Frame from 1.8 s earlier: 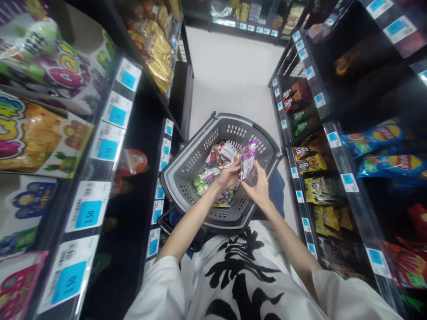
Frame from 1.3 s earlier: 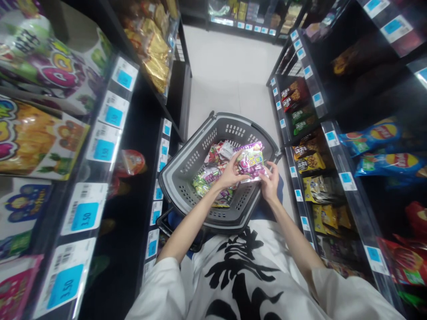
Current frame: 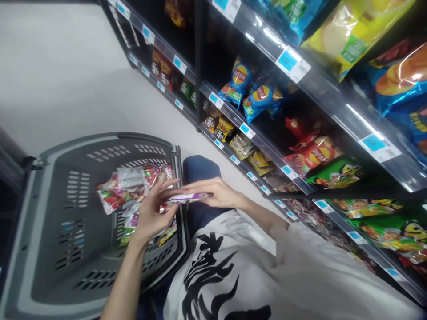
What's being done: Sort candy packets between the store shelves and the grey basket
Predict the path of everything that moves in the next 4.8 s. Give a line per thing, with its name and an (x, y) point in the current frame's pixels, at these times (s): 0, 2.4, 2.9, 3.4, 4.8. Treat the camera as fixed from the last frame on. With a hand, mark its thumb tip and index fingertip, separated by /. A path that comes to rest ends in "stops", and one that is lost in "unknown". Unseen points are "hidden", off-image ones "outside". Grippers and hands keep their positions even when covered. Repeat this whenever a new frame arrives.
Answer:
left hand: (179, 203)/(166, 179) (179, 193)/(179, 189) (180, 191)/(181, 189) (165, 183)/(167, 182) (137, 176)/(139, 172)

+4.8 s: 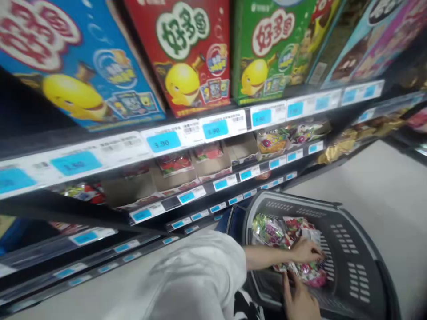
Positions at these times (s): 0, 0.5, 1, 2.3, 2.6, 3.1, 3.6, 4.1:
red candy packet: hidden (294, 240) (289, 242) (298, 266) (301, 269) (301, 269) (300, 264) (298, 259)
left hand: (321, 258)/(326, 260) (294, 240)/(296, 235) (280, 241)/(281, 238) (286, 263)/(278, 264) (289, 272)/(279, 271) (289, 272)/(278, 272) (287, 262)/(283, 256) (280, 256)/(285, 244)
right hand: (285, 277)/(285, 272) (286, 254)/(292, 242) (295, 255)/(295, 252) (326, 270)/(324, 270) (326, 270)/(324, 269) (324, 268)/(322, 267) (327, 270)/(324, 269) (330, 272)/(325, 266)

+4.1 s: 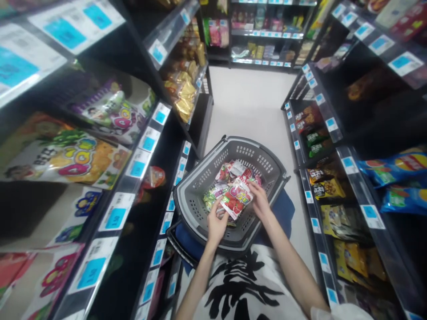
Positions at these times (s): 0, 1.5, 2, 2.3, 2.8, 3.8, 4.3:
left hand: (229, 210)/(225, 199) (239, 217)/(236, 208) (241, 219)/(235, 210) (243, 221)/(237, 210) (241, 219)/(237, 206) (240, 217)/(230, 198) (234, 217)/(233, 197)
right hand: (250, 184)/(247, 182) (241, 189)/(239, 187) (239, 193)/(238, 193) (239, 194)/(239, 193) (237, 196)/(239, 192) (238, 193)/(239, 191) (244, 186)/(240, 185)

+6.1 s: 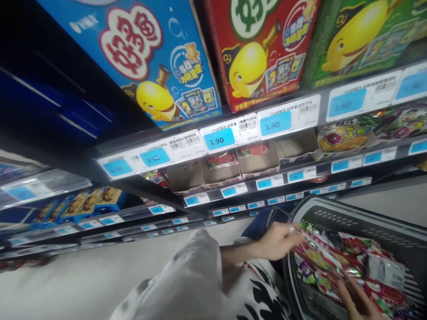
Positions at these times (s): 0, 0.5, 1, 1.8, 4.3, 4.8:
red candy packet: (323, 252) (214, 172) (218, 163) (221, 161) hidden hidden
left hand: (308, 238)/(307, 241) (193, 167)/(196, 169) (200, 148)/(200, 145) (237, 169)/(234, 160) (316, 251)/(319, 250) (325, 249)/(328, 250)

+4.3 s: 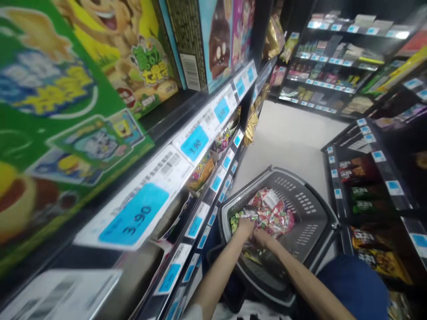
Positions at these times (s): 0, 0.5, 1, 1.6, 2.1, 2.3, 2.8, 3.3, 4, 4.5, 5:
purple grape candy packet: hidden hidden (253, 222) (269, 209) (263, 197) (266, 200) (270, 193) (268, 195) (267, 191) (270, 195) (270, 195)
left hand: (252, 231)/(252, 226) (254, 224)/(254, 221) (254, 227)/(253, 222) (271, 221)/(264, 197) (257, 199)/(255, 190) (260, 206)/(255, 192) (263, 210)/(256, 193) stops

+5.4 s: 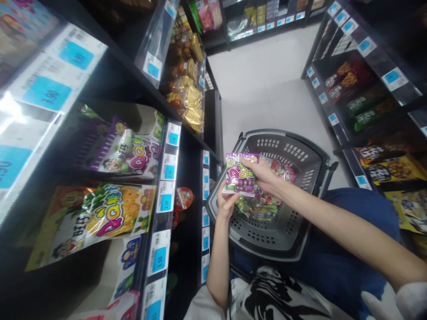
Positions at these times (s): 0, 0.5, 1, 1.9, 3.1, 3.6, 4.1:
purple grape candy packet: (241, 174) (242, 175) (239, 180) (241, 167) (233, 184) (229, 182) (261, 178)
left hand: (240, 193)/(229, 177) (244, 189)/(238, 180) (240, 190)/(236, 182) (243, 197)/(248, 191) (244, 193)/(229, 179) (237, 196)/(234, 168) unknown
right hand: (237, 159)/(239, 161) (236, 165)/(240, 166) (229, 179)/(230, 163) (251, 148)/(227, 165) unknown

